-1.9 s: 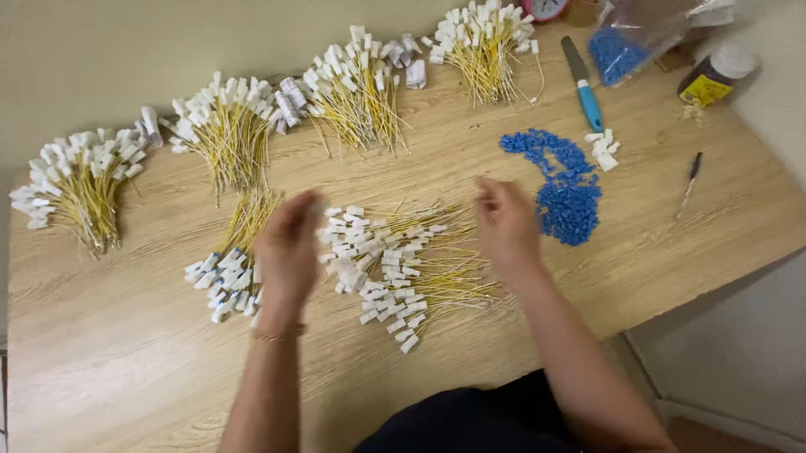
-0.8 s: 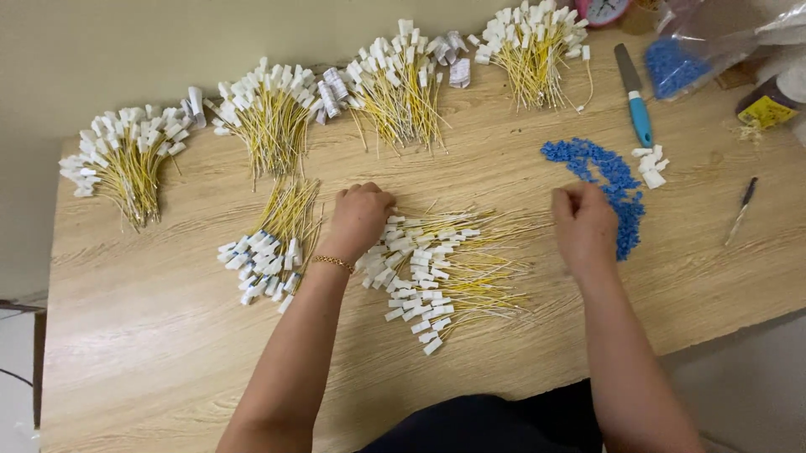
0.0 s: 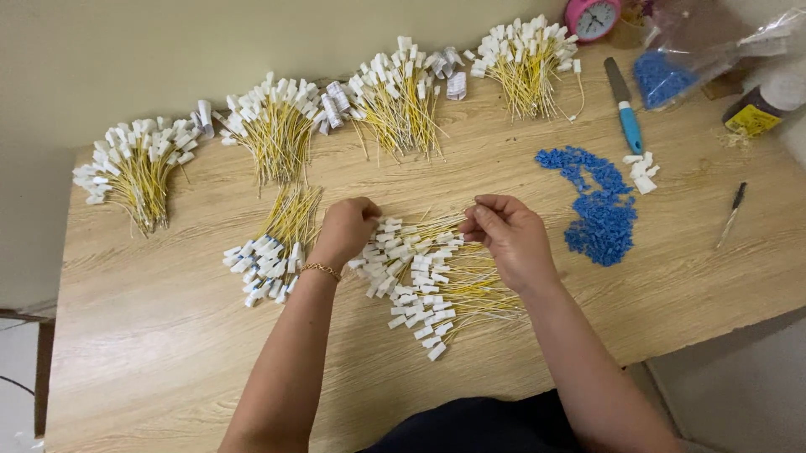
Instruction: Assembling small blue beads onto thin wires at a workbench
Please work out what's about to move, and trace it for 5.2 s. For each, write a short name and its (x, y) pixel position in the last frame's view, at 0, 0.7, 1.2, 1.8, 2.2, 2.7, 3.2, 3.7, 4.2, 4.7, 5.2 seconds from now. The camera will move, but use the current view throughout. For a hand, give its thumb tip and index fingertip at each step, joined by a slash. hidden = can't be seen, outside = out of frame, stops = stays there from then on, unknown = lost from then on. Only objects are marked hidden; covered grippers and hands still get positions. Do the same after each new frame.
yellow wire pair with white connector: hidden (438, 207) (447, 205) (441, 211) (268, 218) hidden hidden hidden hidden hidden hidden
yellow wire pair with white connector: hidden hidden hidden hidden hidden hidden hidden hidden (416, 205) (432, 212) (438, 218)
left hand: (377, 226)/(380, 219) (437, 218)/(429, 191) (449, 218)/(444, 197) (437, 219)/(437, 203) (272, 219)/(269, 209) (348, 222)/(353, 212) (395, 219)/(402, 222) (395, 227)/(396, 224) (400, 204)/(413, 188) (439, 223)/(436, 199) (439, 227)/(427, 203)
right hand: (479, 210)/(479, 199) (455, 206)/(454, 198) (466, 196)/(460, 193) (455, 216)/(445, 202) (575, 214)/(566, 206) (571, 219)/(581, 217) (570, 198)/(577, 199) (483, 202)/(480, 209) (442, 204)/(448, 206) stops

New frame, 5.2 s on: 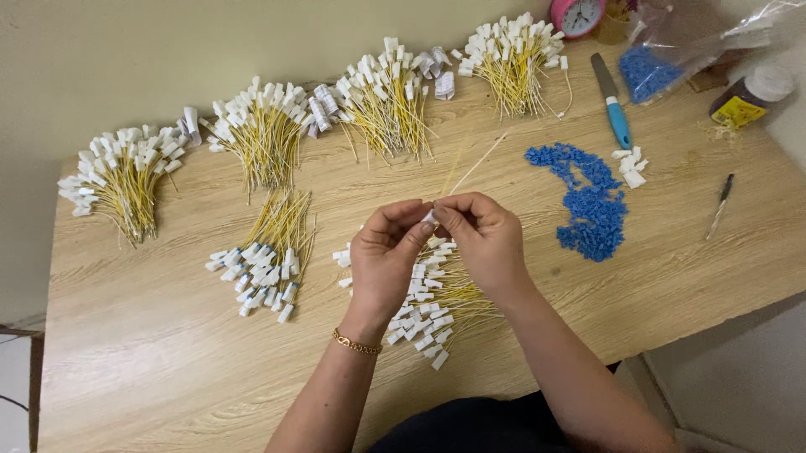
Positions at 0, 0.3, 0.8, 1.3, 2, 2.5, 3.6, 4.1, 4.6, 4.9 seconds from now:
yellow wire pair with white connector: (431, 218) (430, 216) (256, 246) hidden hidden hidden hidden hidden hidden hidden
yellow wire pair with white connector: hidden hidden hidden hidden (395, 241) (383, 199) (447, 224) stops
left hand: (432, 227)/(420, 203) (430, 224)/(417, 204) (271, 219)/(265, 208) (359, 246)/(361, 235) (395, 249)/(396, 235) (383, 215)/(387, 197) (446, 236)/(448, 215) (452, 235)/(451, 212) (457, 238)/(457, 217) (451, 234)/(454, 215)
right hand: (438, 208)/(437, 207) (438, 219)/(432, 205) (474, 209)/(471, 185) (569, 245)/(570, 238) (561, 246)/(568, 236) (553, 227)/(563, 228) (455, 219)/(450, 212) (462, 217)/(457, 208) (463, 219)/(457, 214) (460, 229)/(449, 216)

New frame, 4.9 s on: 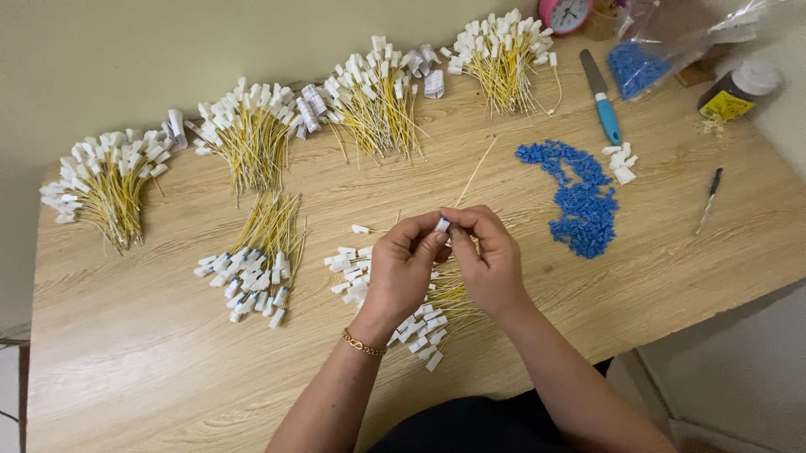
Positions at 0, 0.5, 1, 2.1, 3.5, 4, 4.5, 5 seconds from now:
yellow wire pair with white connector: (443, 224) (391, 202) (381, 195) stops
yellow wire pair with white connector: hidden hidden hidden (389, 217) (413, 233) (417, 235) (424, 229) (367, 203)
left hand: (444, 234)/(446, 214) (395, 211)/(395, 199) (364, 239)/(366, 225) (387, 214)/(384, 204) (418, 239)/(416, 222) (423, 244)/(420, 226) (426, 233)/(425, 222) (362, 212)/(349, 186)
right hand: (453, 229)/(441, 215) (470, 223)/(470, 192) (568, 243)/(568, 235) (544, 205)/(546, 212) (423, 222)/(428, 216) (429, 235)/(424, 224) (430, 249)/(428, 220) (540, 262)/(556, 261)

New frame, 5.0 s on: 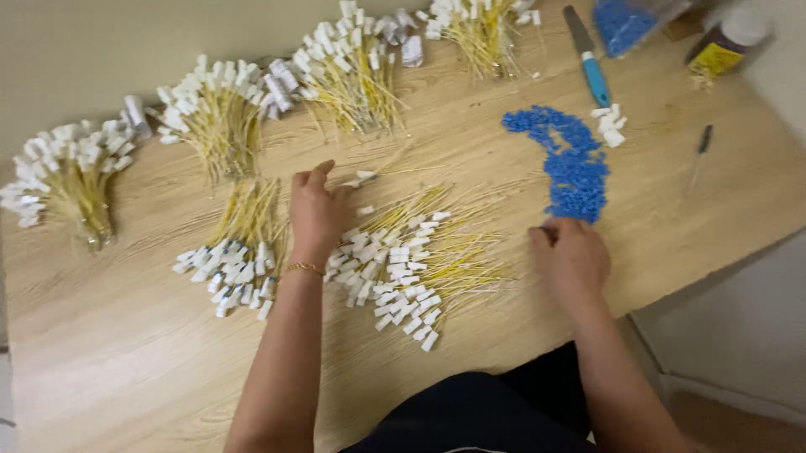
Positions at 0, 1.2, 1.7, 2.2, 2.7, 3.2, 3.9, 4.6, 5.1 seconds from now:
yellow wire pair with white connector: hidden (413, 217) (419, 217) (412, 215) (420, 223) (420, 220) (370, 184) (350, 191) (350, 191)
left hand: (347, 193)/(331, 167) (427, 229)/(419, 202) (424, 230)/(421, 205) (421, 225)/(415, 201) (429, 231)/(422, 205) (426, 232)/(421, 207) (380, 195)/(377, 179) (356, 236)/(352, 227) (347, 211)/(343, 198)
right hand: (533, 233)/(550, 230) (419, 207)/(422, 200) (433, 213)/(429, 202) (444, 209)/(440, 197) (430, 217)/(435, 207) (433, 216)/(427, 209) (533, 227)/(539, 220) (543, 220)/(552, 226) (478, 240)/(472, 227)

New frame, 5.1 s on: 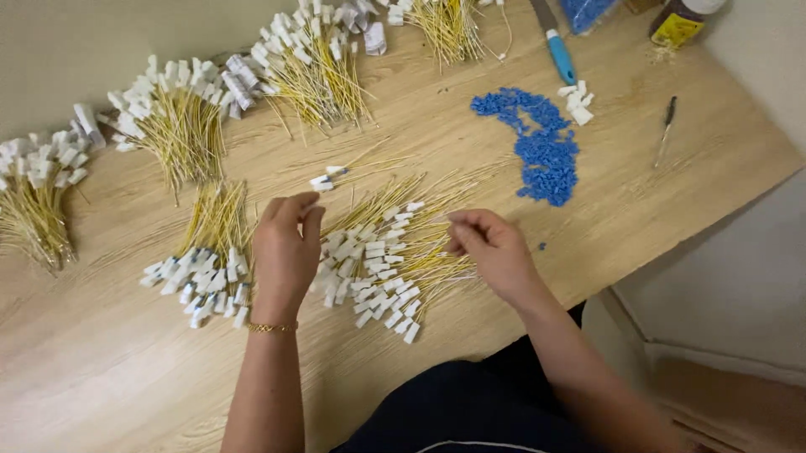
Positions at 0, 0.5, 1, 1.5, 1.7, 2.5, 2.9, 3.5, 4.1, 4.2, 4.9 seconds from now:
yellow wire pair with white connector: hidden (382, 215) (393, 211) (404, 220) (401, 217) (412, 221) (406, 221) (343, 180) (314, 184) stops
left hand: (322, 210)/(316, 197) (393, 220)/(382, 196) (378, 214)/(390, 204) (390, 220)/(404, 215) (387, 220)/(402, 215) (413, 234)/(414, 218) (403, 230)/(408, 213) (346, 190)/(344, 183) (355, 234)/(353, 225) (389, 229)/(388, 222) (423, 219)/(422, 205)
right hand: (458, 230)/(451, 217) (432, 221)/(427, 212) (414, 225)/(416, 206) (414, 218)/(412, 207) (422, 217)/(419, 203) (422, 213)/(414, 203) (414, 225)/(406, 207) (540, 235)/(545, 221) (543, 241)/(552, 240) (532, 234)/(540, 232) (462, 223)/(460, 211)

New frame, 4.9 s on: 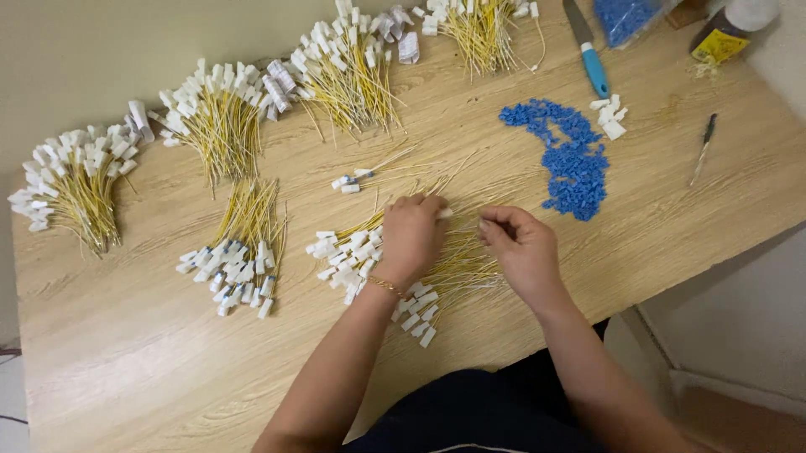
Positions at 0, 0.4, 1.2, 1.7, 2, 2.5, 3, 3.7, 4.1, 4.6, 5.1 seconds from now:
yellow wire pair with white connector: (445, 213) (441, 217) (451, 214) (447, 217) (438, 196) (359, 175) (328, 161) stops
left hand: (445, 222)/(445, 208) (451, 228)/(444, 206) (449, 227)/(446, 209) (442, 223)/(442, 213) (430, 205)/(428, 196) (354, 180)/(356, 165) (431, 217)/(418, 210) (430, 203)/(426, 190) (422, 208)/(421, 196) (431, 220)/(431, 198) (430, 220)/(428, 202)
right hand: (484, 227)/(483, 215) (449, 211)/(451, 199) (462, 205)/(458, 202) (461, 219)/(453, 208) (462, 221)/(456, 199) (549, 210)/(552, 204) (540, 208)/(546, 205) (518, 203)/(526, 204) (453, 221)/(448, 212) (454, 204)/(450, 198) (439, 213)/(437, 199)

